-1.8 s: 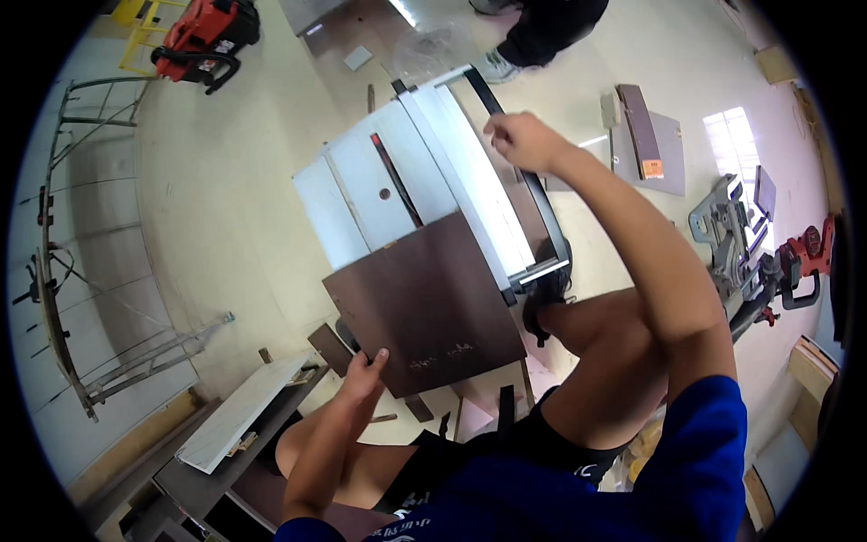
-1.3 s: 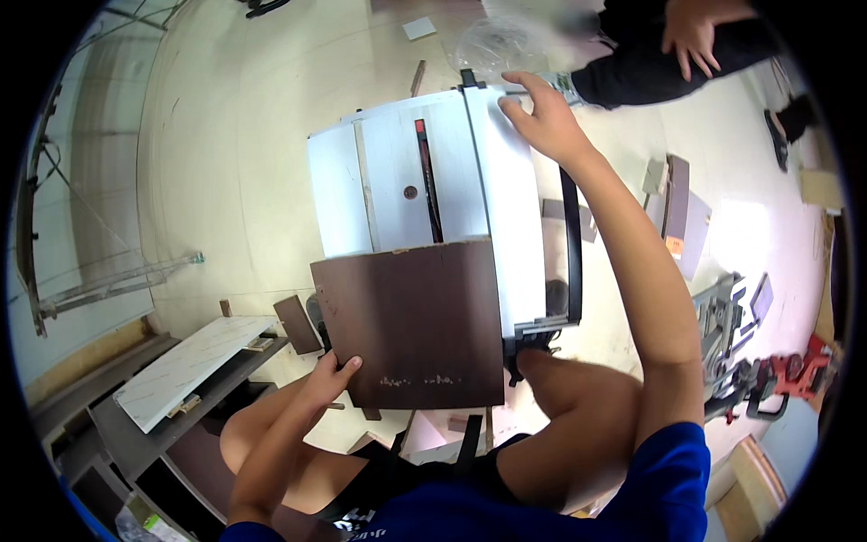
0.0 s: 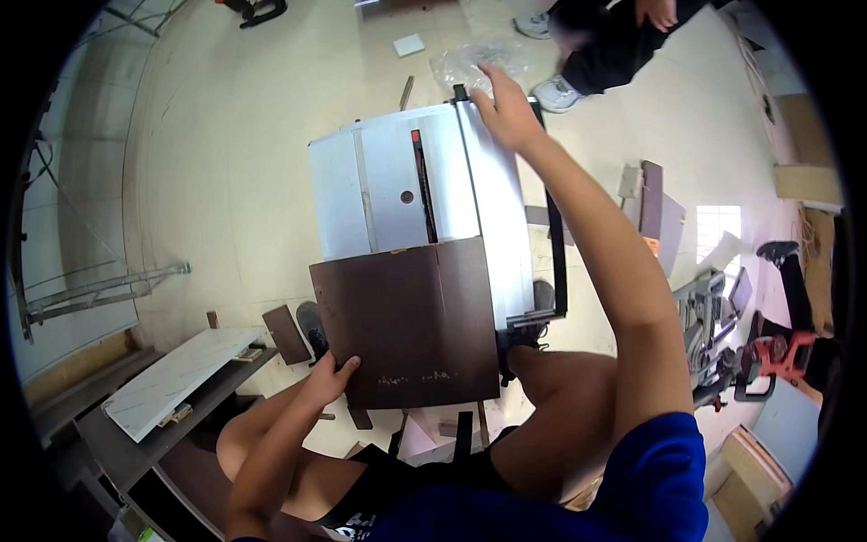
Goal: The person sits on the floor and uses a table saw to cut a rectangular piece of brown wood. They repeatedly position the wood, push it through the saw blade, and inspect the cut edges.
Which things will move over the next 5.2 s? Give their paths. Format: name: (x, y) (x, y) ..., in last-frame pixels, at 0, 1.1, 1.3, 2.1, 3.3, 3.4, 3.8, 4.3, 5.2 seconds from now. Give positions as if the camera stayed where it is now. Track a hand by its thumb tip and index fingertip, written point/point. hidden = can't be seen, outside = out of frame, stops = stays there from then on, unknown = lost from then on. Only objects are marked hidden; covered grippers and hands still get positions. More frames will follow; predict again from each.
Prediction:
brown rectangular wooden board: (408, 328) (416, 296) (420, 296) (407, 296) (407, 269) (411, 269) (410, 283) (414, 300) (406, 317)
left hand: (357, 357)/(356, 347) (366, 322)/(338, 308) (369, 320)/(342, 308) (355, 316)/(331, 306) (356, 290)/(331, 283) (357, 291)/(330, 282) (360, 308)/(331, 289) (365, 329)/(337, 309) (359, 351)/(342, 334)
right hand: (479, 96)/(484, 71) (565, 490)/(590, 480) (552, 490)/(569, 479) (456, 364)/(461, 357) (473, 330)/(474, 335) (474, 330)/(475, 334) (474, 342)/(475, 344) (467, 373)/(465, 359) (443, 327)/(426, 311)

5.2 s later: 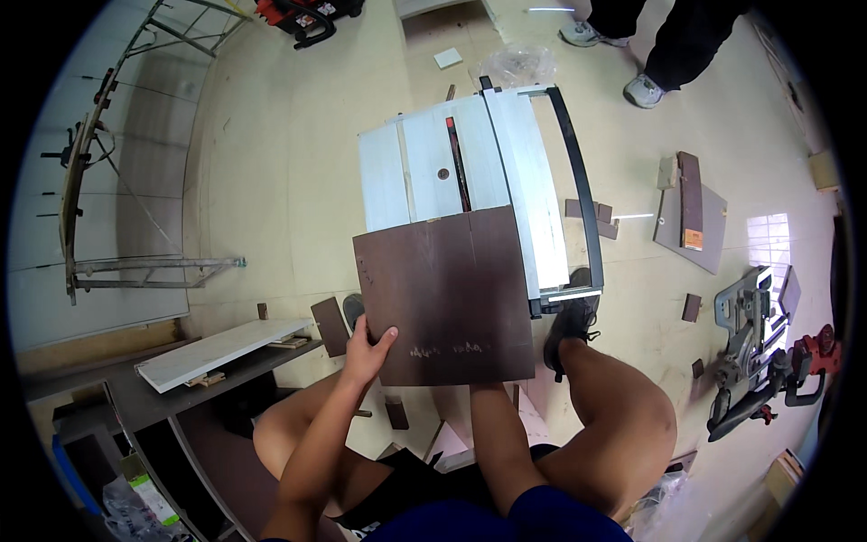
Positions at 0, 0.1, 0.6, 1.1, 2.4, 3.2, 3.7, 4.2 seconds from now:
left hand: (395, 329)/(381, 314) (394, 331)/(380, 315) (390, 331)/(378, 315) (395, 331)/(381, 317) (402, 322)/(381, 311) (409, 311)/(374, 300) (409, 369)/(384, 327) (408, 365)/(386, 326)
right hand: (485, 319)/(468, 304) (482, 319)/(466, 305) (478, 319)/(463, 307) (480, 323)/(465, 312) (473, 306)/(459, 297) (476, 363)/(479, 353) (473, 366)/(483, 351) (467, 367)/(477, 351)

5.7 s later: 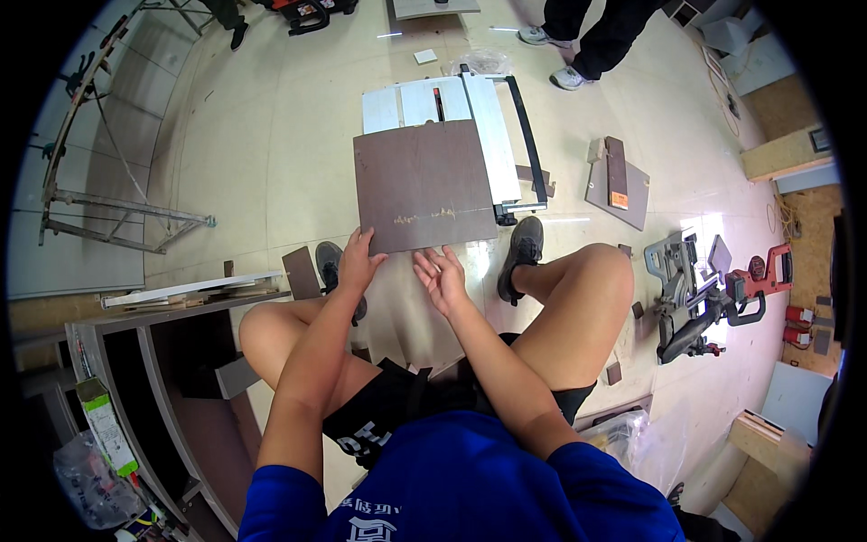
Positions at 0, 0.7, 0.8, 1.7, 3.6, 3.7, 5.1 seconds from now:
right hand: (435, 257)/(446, 247) (434, 253)/(445, 244) (434, 254)/(445, 244) (400, 249)/(402, 215) (424, 248)/(420, 243) (420, 252)/(416, 248) (422, 237)/(417, 230)

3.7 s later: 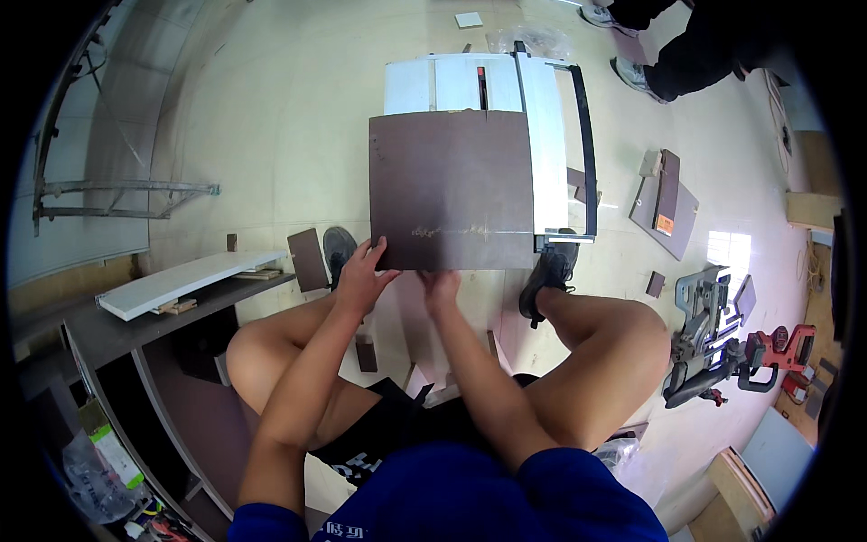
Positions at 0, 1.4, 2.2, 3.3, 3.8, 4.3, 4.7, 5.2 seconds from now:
brown rectangular wooden board: (452, 188) (450, 191) (457, 186) (455, 226) (462, 208) (410, 258) (389, 219) (389, 163)
left hand: (397, 274)/(383, 238) (398, 275)/(384, 238) (399, 253)/(379, 223) (394, 295)/(373, 259) (409, 275)/(383, 239) (363, 301)/(347, 291) (347, 243)/(333, 246) (342, 189)/(325, 197)
right hand: (442, 257)/(438, 249) (446, 235)/(441, 224) (437, 265)/(433, 261) (441, 298)/(430, 304) (462, 275)/(455, 283) (463, 305)/(457, 298) (434, 267)/(425, 266) (424, 252)/(434, 259)

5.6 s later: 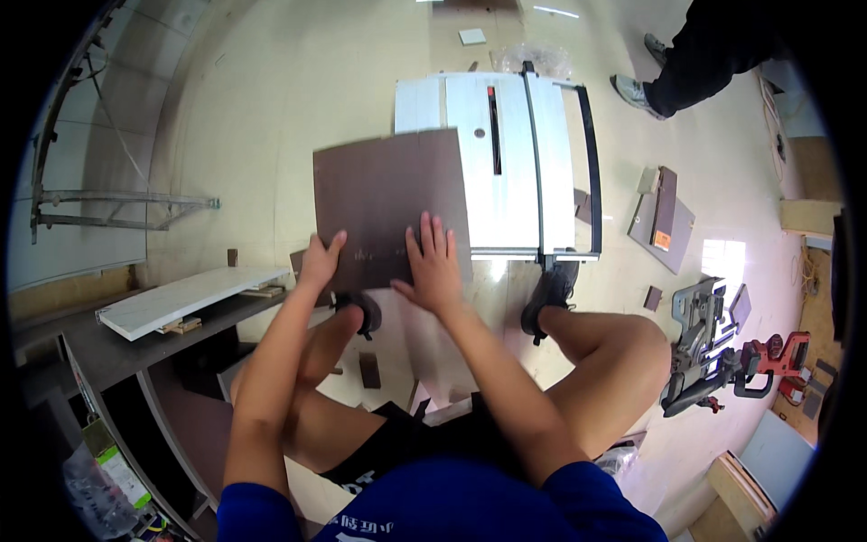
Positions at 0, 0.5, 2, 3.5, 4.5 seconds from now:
brown rectangular wooden board: (392, 209) (392, 222) (398, 137) (383, 126) (265, 226)
left hand: (343, 233)/(322, 239) (346, 247)/(326, 253) (356, 151)/(330, 166) (343, 127)/(329, 144) (240, 214)/(231, 222)
right hand: (394, 284)/(411, 229) (396, 307)/(404, 248) (424, 196)/(414, 155) (426, 171)/(411, 133) (399, 260)/(407, 254)

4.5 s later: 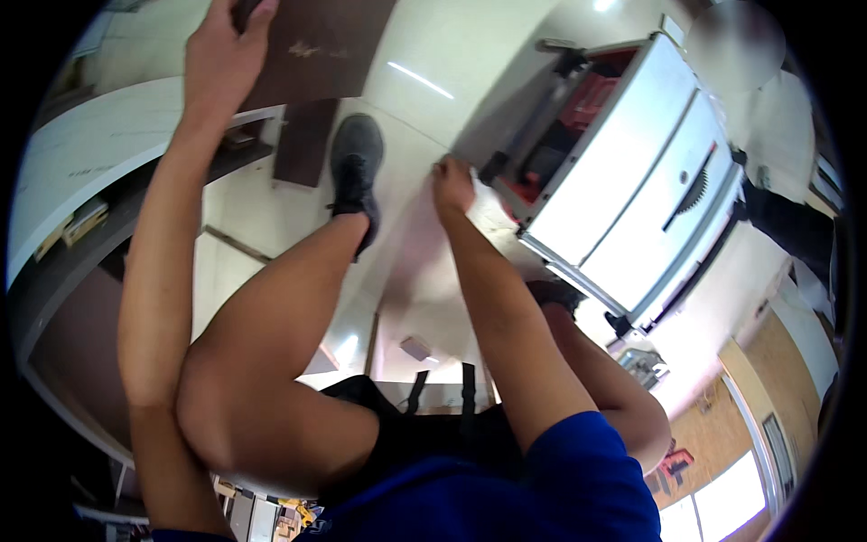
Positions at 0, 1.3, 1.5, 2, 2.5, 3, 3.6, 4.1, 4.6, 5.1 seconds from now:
brown rectangular wooden board: (309, 41) outside (547, 229) (538, 256) (575, 249) (595, 240) (607, 223) (588, 241) (610, 223) (580, 248)
left hand: outside/(246, 8) (89, 142)/(112, 133) (348, 159)/(328, 168) (444, 233)/(427, 214) (495, 216)/(471, 209) (522, 208)/(500, 194) (537, 189)/(502, 172) (523, 218)/(500, 193) (542, 192)/(517, 164) (510, 223)/(480, 200)
right hand: (434, 169)/(447, 167) (505, 368)/(501, 353) (570, 370)/(589, 350) (521, 363)/(547, 324) (547, 347)/(573, 314) (561, 338)/(589, 304) (572, 317)/(598, 286) (560, 324)/(572, 299) (583, 318)/(597, 286) (553, 331)/(565, 307)

